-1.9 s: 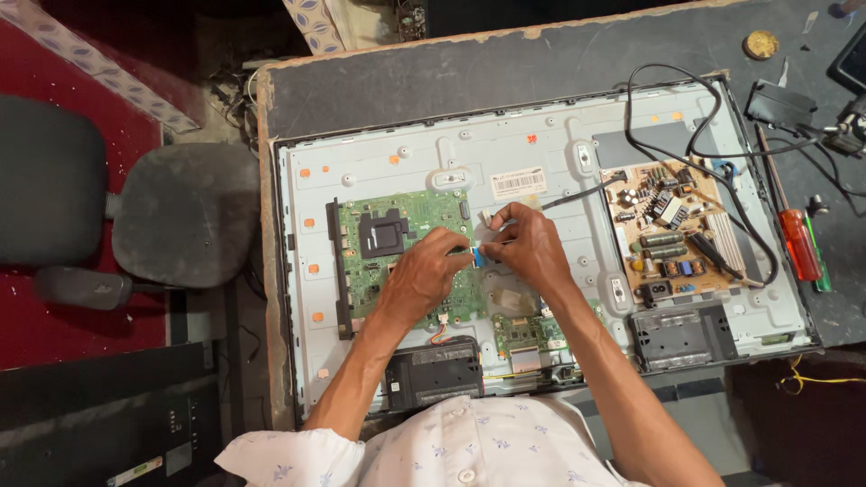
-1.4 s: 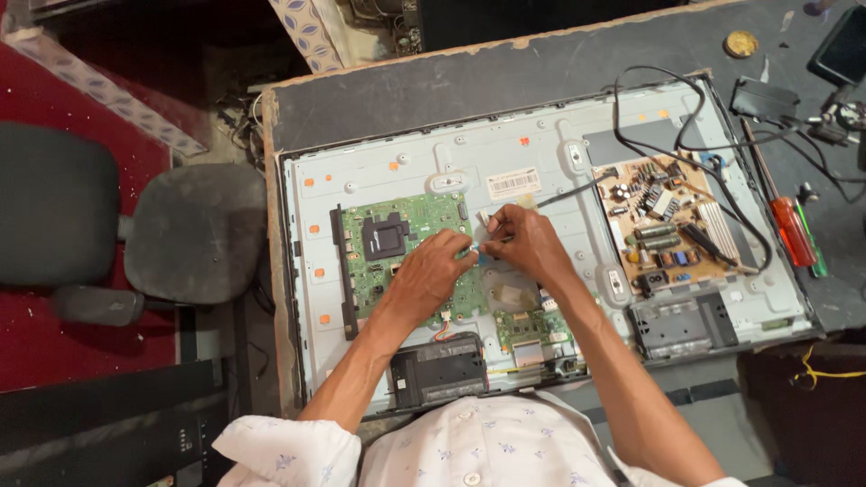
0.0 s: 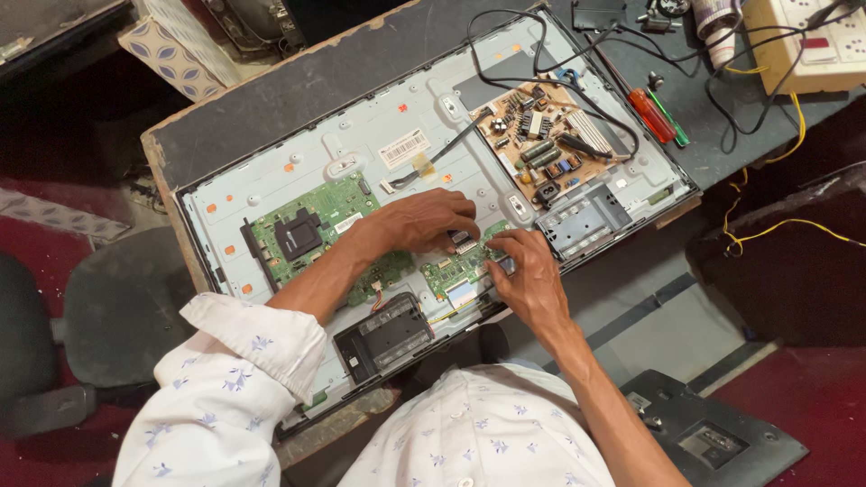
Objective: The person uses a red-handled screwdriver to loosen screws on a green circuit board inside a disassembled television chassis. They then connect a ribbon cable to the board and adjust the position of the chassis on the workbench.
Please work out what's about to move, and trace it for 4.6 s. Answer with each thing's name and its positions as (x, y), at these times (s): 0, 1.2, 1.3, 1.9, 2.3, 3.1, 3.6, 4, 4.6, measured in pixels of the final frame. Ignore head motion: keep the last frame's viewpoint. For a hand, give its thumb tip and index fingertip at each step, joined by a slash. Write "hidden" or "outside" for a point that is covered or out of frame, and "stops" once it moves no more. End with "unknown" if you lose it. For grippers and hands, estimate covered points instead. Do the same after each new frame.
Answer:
black ribbon cable with blue end: (447, 231) (438, 216) (438, 216) (436, 207) (439, 211) (432, 204) (424, 210) stops
left hand: (453, 256)/(476, 239) (447, 256)/(472, 237) (447, 257)/(473, 238) (450, 255)/(474, 239) (453, 255)/(475, 242) (456, 257)/(481, 243) (434, 273)/(448, 247) (405, 317)/(402, 297) (393, 323)/(386, 302)
right hand: (489, 264)/(489, 243) (487, 268)/(487, 247) (487, 268)/(487, 247) (483, 283)/(500, 239) (482, 283)/(502, 239) (484, 286)/(504, 241) (489, 264)/(496, 232) (414, 191)/(396, 177) (401, 185)/(397, 181)

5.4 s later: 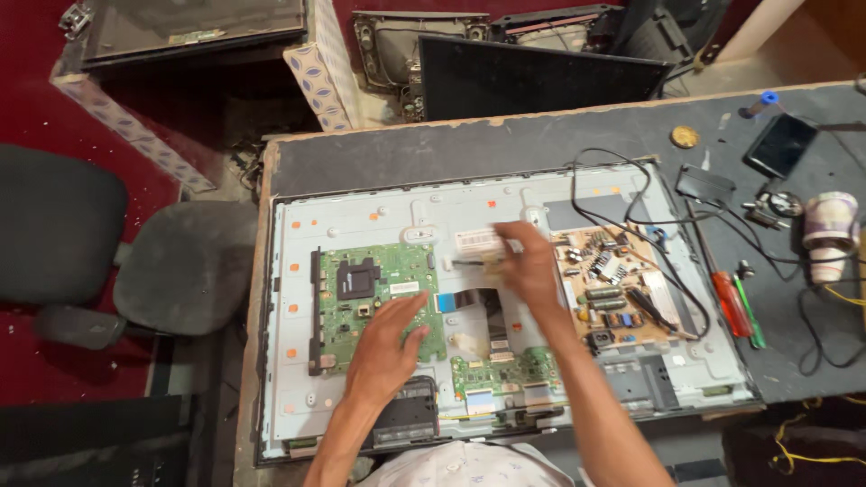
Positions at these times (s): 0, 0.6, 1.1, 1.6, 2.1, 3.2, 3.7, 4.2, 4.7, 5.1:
left hand: (425, 330)/(423, 293) (438, 258)/(452, 253) (437, 271)/(429, 228) (434, 274)/(426, 246) (432, 273)/(426, 246) (427, 270)/(424, 248) stops
right hand: (499, 244)/(490, 227) (532, 257)/(514, 245) (457, 267)/(448, 248) (447, 263)/(444, 252) (443, 260)/(442, 248) (442, 262)/(442, 252) (441, 263)/(441, 252) (439, 263)/(437, 254) stops

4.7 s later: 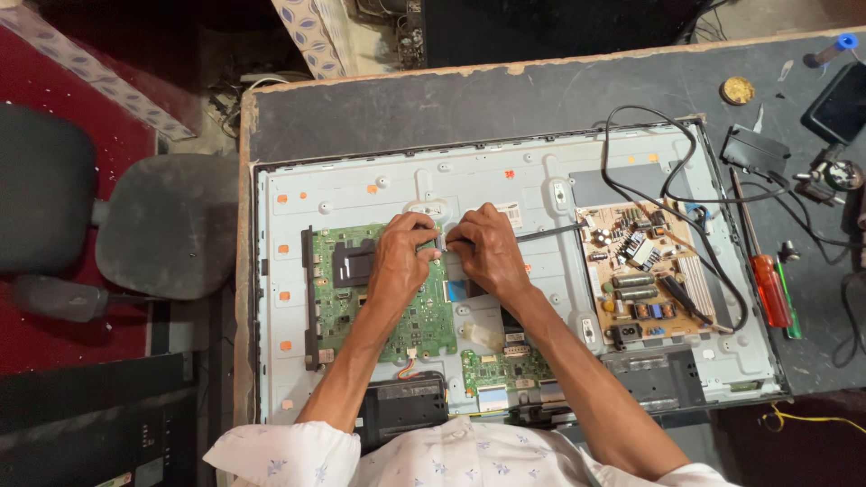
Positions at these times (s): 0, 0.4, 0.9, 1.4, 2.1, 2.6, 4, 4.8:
black wire harness with white connectors: (517, 239) (516, 238) (505, 241) (497, 239) stops
left hand: (440, 256)/(439, 232) (438, 256)/(438, 234) (573, 237)/(575, 220) (565, 220)/(567, 220) (576, 227)/(569, 221) (572, 231)/(566, 226) (564, 232)/(565, 233) (564, 231)/(563, 231)
right hand: (455, 245)/(451, 241) (455, 245)/(450, 242) (573, 272)/(578, 251) (623, 310)/(629, 293) (631, 309)/(638, 294) (635, 309)/(642, 295) stops

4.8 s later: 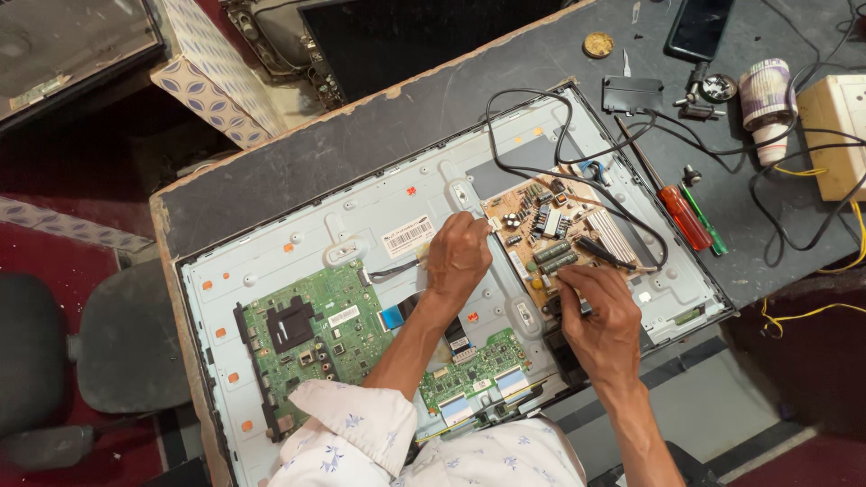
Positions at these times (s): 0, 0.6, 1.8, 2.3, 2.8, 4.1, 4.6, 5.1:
black wire harness with white connectors: (426, 260) (429, 259) (432, 264) (428, 262) (426, 266) (441, 273) stops
black power cord: (558, 158) (558, 158) (567, 161) (563, 161) (573, 169) (564, 168) stops
left hand: (485, 231)/(484, 231) (491, 229)/(492, 226) (494, 231)/(490, 227) (492, 230)/(485, 229) (492, 242)/(481, 224) (451, 372)/(431, 352) (455, 369)/(437, 348) (463, 371)/(445, 348)
right hand: (563, 284)/(563, 272) (563, 282)/(562, 268) (678, 250)/(684, 244) (677, 242)/(682, 236) (660, 272)/(662, 258) (595, 300)/(582, 303) (591, 308)/(582, 308) (588, 317)/(577, 311)

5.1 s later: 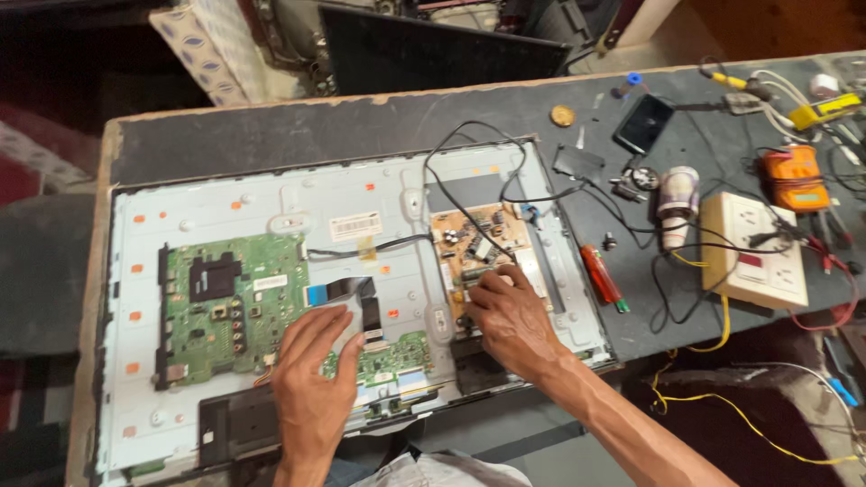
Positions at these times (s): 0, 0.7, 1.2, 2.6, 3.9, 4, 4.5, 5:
left hand: (359, 340)/(348, 314) (310, 360)/(298, 338) (306, 394)/(302, 375) (739, 445)/(744, 423) (629, 434)/(626, 412) (628, 434)/(623, 412) (623, 434)/(617, 417) (493, 482)/(485, 467)
right hand: (485, 324)/(478, 318) (553, 301)/(560, 274) (733, 295)/(765, 277) (745, 189)/(737, 167) (782, 248)/(781, 234) (780, 249)/(778, 236) (761, 287)/(766, 254) (752, 328)/(758, 295)

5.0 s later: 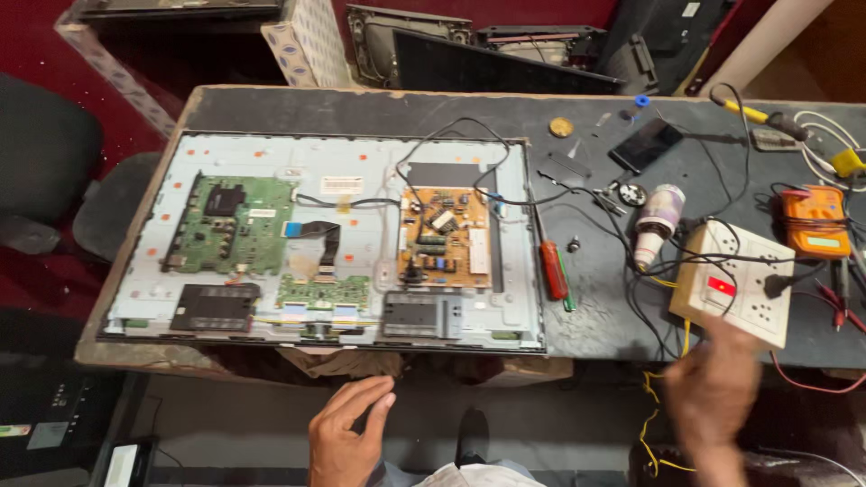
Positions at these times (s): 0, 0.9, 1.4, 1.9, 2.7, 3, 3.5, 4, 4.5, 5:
left hand: (387, 394)/(385, 381) (245, 368)/(245, 355) (191, 341)/(140, 298) (189, 341)/(128, 307) (164, 335)/(144, 302) (165, 330)/(130, 310) (167, 325)/(136, 313) (183, 329)/(134, 306) (205, 332)/(130, 310) (237, 350)/(161, 333)
right hand: (702, 348)/(710, 313) (580, 290)/(584, 271) (592, 300)/(611, 284) (592, 303)/(611, 293) (581, 308)/(604, 289) (589, 308)/(622, 301) (555, 352)/(580, 337) (563, 358)/(584, 343) (552, 360)/(573, 341) (541, 363)/(562, 342)

